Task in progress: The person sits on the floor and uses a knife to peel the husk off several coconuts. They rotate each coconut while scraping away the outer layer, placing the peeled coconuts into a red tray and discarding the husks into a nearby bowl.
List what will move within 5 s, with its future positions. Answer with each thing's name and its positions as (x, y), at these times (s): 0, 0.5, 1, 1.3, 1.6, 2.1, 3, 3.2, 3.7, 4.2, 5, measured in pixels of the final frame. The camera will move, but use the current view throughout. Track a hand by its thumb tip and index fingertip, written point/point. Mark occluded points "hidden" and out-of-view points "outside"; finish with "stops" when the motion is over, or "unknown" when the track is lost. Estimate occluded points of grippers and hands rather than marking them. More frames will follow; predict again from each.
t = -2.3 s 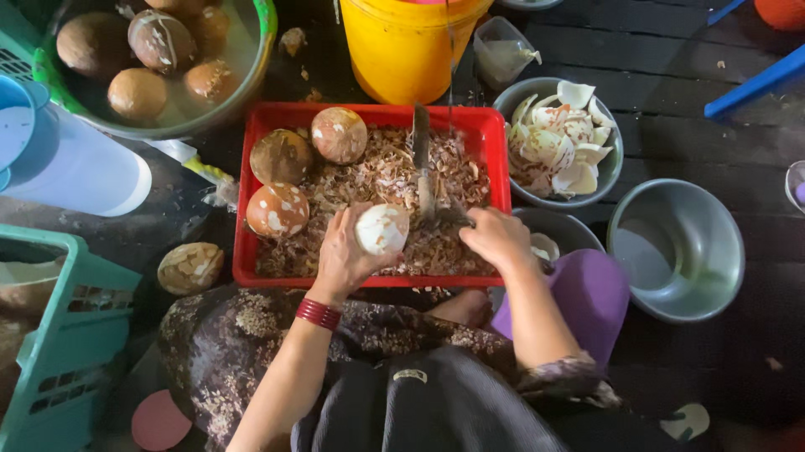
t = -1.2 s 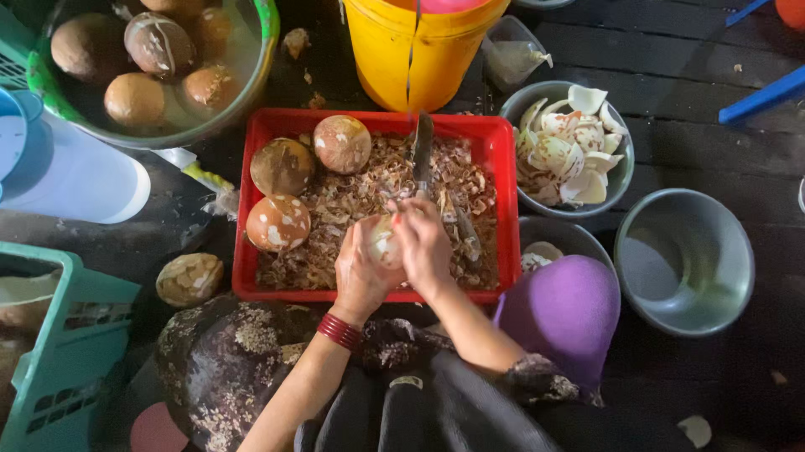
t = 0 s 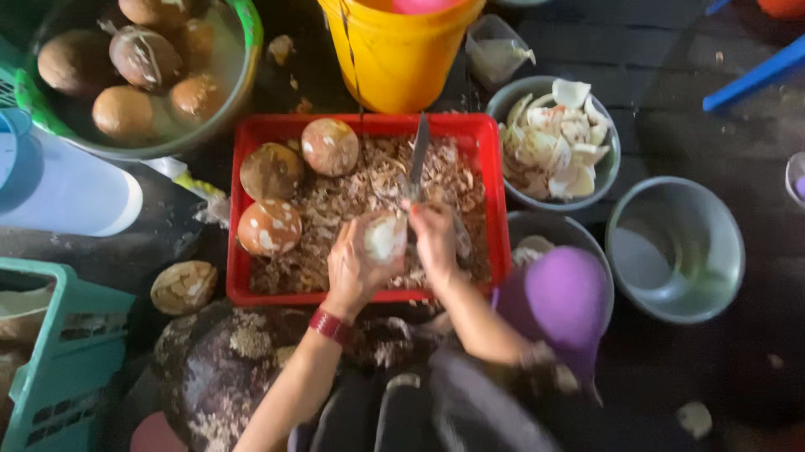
white peeled coconut: (384, 239) (388, 242) (390, 244) (380, 245) (385, 240) (387, 255) (384, 240) (380, 239) (349, 228) (357, 231) (374, 242)
large knife: (418, 157) (418, 157) (418, 157) (418, 157) (418, 157) (418, 157) hidden hidden hidden hidden (384, 206)
small metal peeler: (407, 192) (389, 186) (410, 194) (405, 191) (400, 188) (392, 211) (401, 185) (405, 182) (435, 176) (444, 176) (444, 176)
left hand: (403, 264)/(378, 219) (400, 277)/(388, 220) (404, 271)/(379, 225) (397, 251)/(374, 219) (406, 272)/(361, 215) (398, 278)/(367, 230) (406, 274)/(357, 219) (390, 267)/(388, 208) (338, 253)/(345, 196) (370, 254)/(354, 202) (391, 268)/(363, 212)
right hand: (409, 211)/(399, 210) (399, 221)/(398, 218) (409, 216)/(401, 214) (391, 232)/(397, 220) (415, 214)/(405, 212) (408, 229)/(387, 228) (408, 211)/(396, 211) (415, 196)/(411, 196) (405, 210)/(412, 197) (413, 227)/(411, 216) (416, 239)/(412, 211)

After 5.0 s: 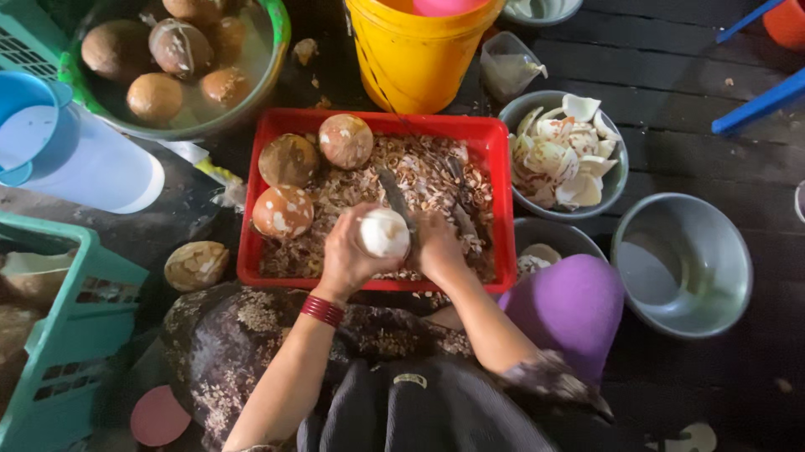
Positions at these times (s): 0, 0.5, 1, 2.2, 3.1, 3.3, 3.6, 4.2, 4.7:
white peeled coconut: (384, 234) (377, 233) (370, 234) (362, 230) (341, 217) (354, 215) (345, 205) (353, 192) (357, 191)
large knife: (395, 198) (415, 194) (407, 210) (398, 168) (398, 168) (396, 175) (398, 173) (382, 198) (404, 207)
left hand: (399, 259)/(375, 204) (393, 252)/(363, 200) (393, 258)/(368, 201) (372, 241)/(344, 206) (314, 222)/(341, 200) (320, 217)/(347, 197) (302, 191)/(345, 178) (315, 179)/(342, 166) (318, 176)/(349, 164)
right hand: (424, 235)/(422, 208) (432, 231)/(429, 204) (411, 246)/(415, 200) (417, 196)/(429, 167) (468, 218)/(469, 187) (406, 203)/(412, 193) (419, 214)/(423, 193) (417, 232)/(433, 218) (403, 234)/(415, 250)

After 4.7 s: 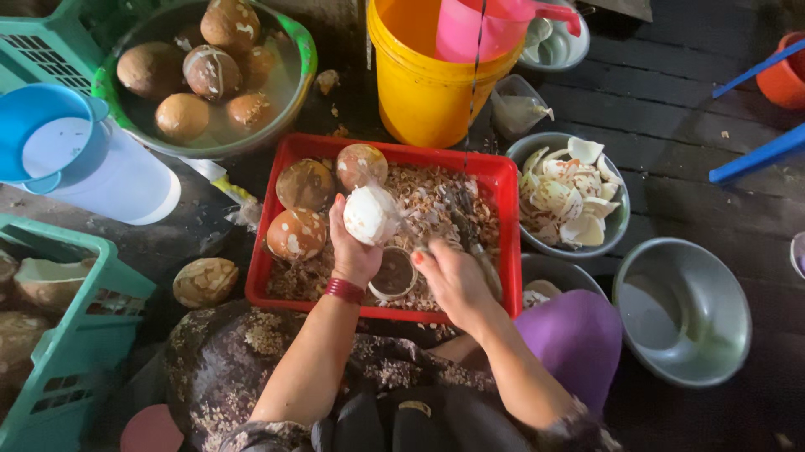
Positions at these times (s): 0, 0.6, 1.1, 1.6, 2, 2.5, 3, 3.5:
white peeled coconut: (371, 215) (373, 206) (369, 220) (351, 211) (390, 254) (395, 252) (371, 270) (415, 254)
large knife: (421, 232) (397, 230) (441, 249) (409, 210) (403, 214) (395, 220) stops
left hand: (335, 198)/(365, 189) (352, 207)/(359, 186) (335, 194)/(380, 199) (346, 207)/(353, 194) (402, 262)/(395, 226) (409, 270)/(387, 242) (367, 275)/(384, 235) (424, 262)/(410, 234)
right hand: (416, 258)/(427, 275) (398, 269)/(393, 274) (421, 269)/(425, 236) (418, 252)/(419, 271) (407, 297)/(389, 231) (398, 292)/(391, 231) (444, 268)/(431, 227) (427, 263)/(433, 229)

